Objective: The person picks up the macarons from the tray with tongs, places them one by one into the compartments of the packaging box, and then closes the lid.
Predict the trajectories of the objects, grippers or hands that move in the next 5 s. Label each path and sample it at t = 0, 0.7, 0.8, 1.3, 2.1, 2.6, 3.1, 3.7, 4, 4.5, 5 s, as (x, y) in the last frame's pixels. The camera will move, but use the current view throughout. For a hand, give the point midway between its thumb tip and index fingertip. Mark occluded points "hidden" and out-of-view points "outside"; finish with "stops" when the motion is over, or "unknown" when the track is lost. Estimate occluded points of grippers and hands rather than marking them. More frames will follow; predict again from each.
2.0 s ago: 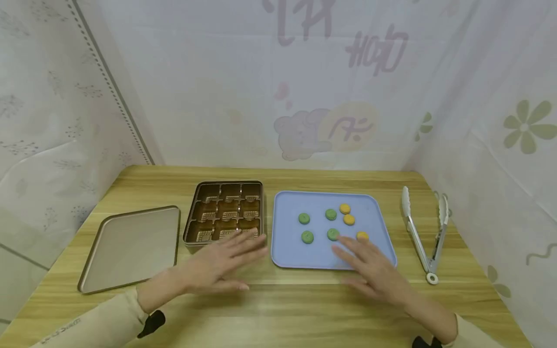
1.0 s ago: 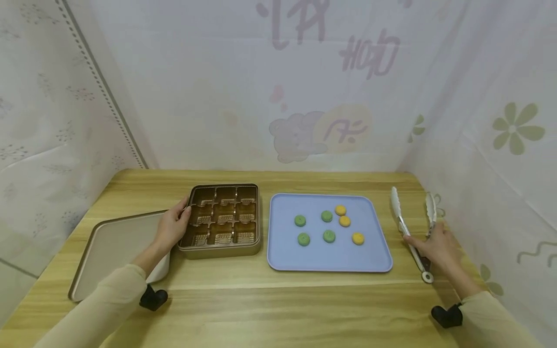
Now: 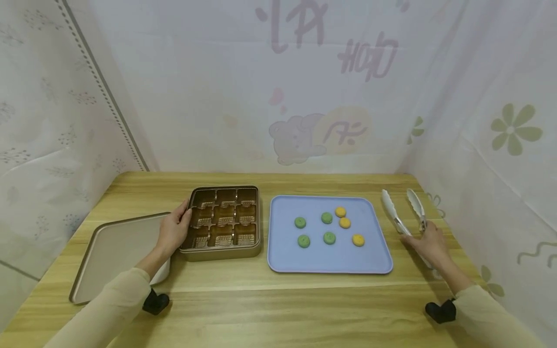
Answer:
metal tongs with white tips: (411, 227) (400, 239) (396, 242) (396, 254) (395, 257) (387, 251) (317, 235) (275, 231) (272, 230) (271, 230) (278, 232)
yellow macaron: (359, 241) (359, 241) (359, 241) (359, 241) (358, 239) (350, 234) (283, 222) (242, 229) (241, 230) (241, 231) (248, 240)
right hand: (407, 236) (404, 250) (404, 254) (403, 263) (402, 266) (392, 259) (326, 244) (283, 235) (277, 234) (275, 235) (287, 239)

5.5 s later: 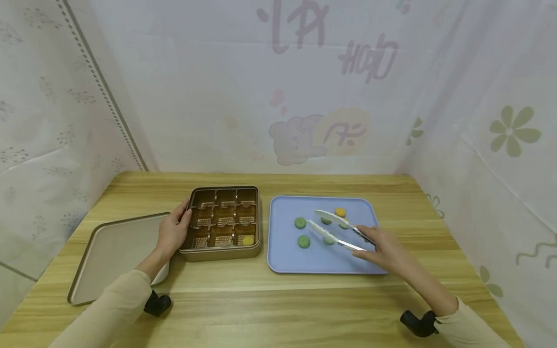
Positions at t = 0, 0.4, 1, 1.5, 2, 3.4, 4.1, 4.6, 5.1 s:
metal tongs with white tips: (341, 232) (374, 239) (373, 241) (373, 241) (369, 237) (258, 237) (250, 235) stops
yellow macaron: (345, 224) (345, 224) (344, 223) (344, 223) (340, 219) (224, 230) (218, 232) (217, 232) (224, 242)
right hand: (349, 242) (380, 249) (378, 250) (379, 249) (375, 247) (265, 244) (256, 240) stops

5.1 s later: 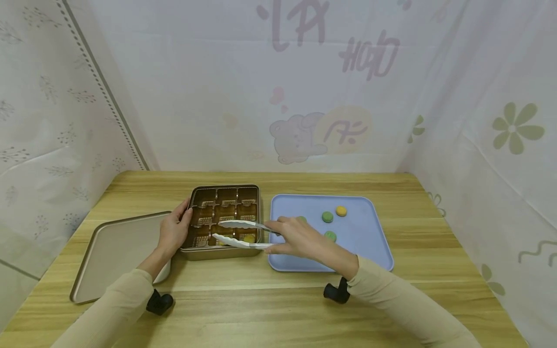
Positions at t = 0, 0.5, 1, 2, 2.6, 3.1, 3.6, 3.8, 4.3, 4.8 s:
metal tongs with white tips: (251, 235) (278, 233) (332, 225) (368, 230) (368, 230) (368, 230) (367, 229) (364, 227) (329, 223) (271, 230)
yellow macaron: (341, 211) (341, 211) (341, 211) (341, 211) (342, 211) (342, 210) (341, 209) (338, 207) (299, 204) (237, 217)
right hand: (258, 240) (286, 240) (339, 237) (374, 240) (374, 241) (374, 240) (373, 239) (370, 238) (335, 234) (279, 240)

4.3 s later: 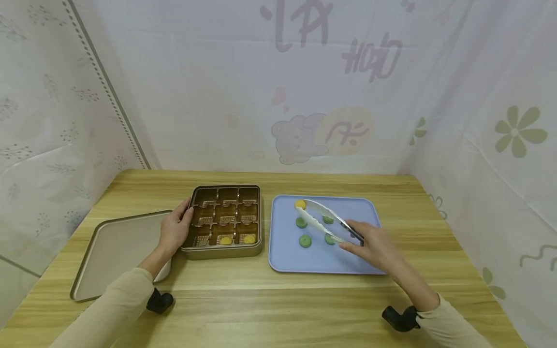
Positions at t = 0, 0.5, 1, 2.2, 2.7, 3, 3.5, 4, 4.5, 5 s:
metal tongs with white tips: (330, 224) (272, 231) (237, 238) (229, 238) (230, 238) (230, 238) (240, 236) (301, 231) (341, 243) (360, 252)
yellow macaron: (300, 205) (239, 217) (203, 230) (197, 233) (202, 242) stops
right hand: (336, 235) (280, 241) (246, 244) (236, 242) (237, 243) (238, 245) (252, 244) (307, 242) (347, 255) (366, 263)

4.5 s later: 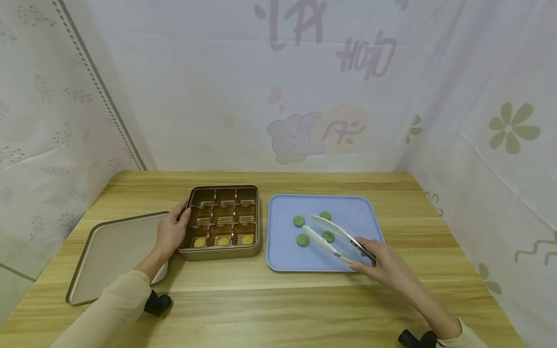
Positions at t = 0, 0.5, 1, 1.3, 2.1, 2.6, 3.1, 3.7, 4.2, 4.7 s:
metal tongs with white tips: (339, 242) (357, 250) (359, 254) (359, 254) (358, 253) (339, 244) (298, 228) (272, 219) stops
green macaron: (328, 236) (328, 236) (328, 236) (329, 236) (327, 234) (308, 225) (268, 214) (243, 208) (247, 220) (247, 220)
right hand: (345, 253) (364, 262) (368, 266) (367, 266) (365, 263) (346, 255) (305, 241) (279, 227) stops

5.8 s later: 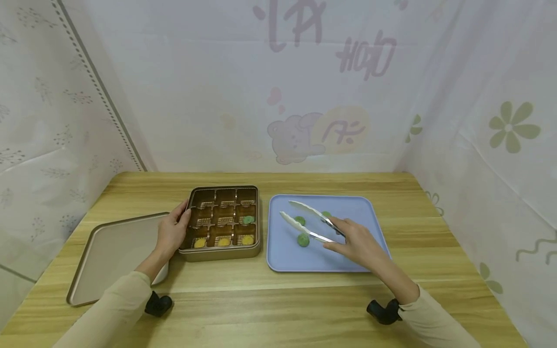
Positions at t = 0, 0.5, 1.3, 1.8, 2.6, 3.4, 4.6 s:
metal tongs with white tips: (314, 222) (345, 229) (352, 234) (352, 234) (348, 230) (280, 218) (248, 219)
green macaron: (326, 216) (326, 216) (326, 216) (326, 217) (321, 212) (250, 206) (223, 213)
right hand: (320, 235) (351, 240) (359, 245) (359, 245) (353, 242) (286, 231) (256, 226)

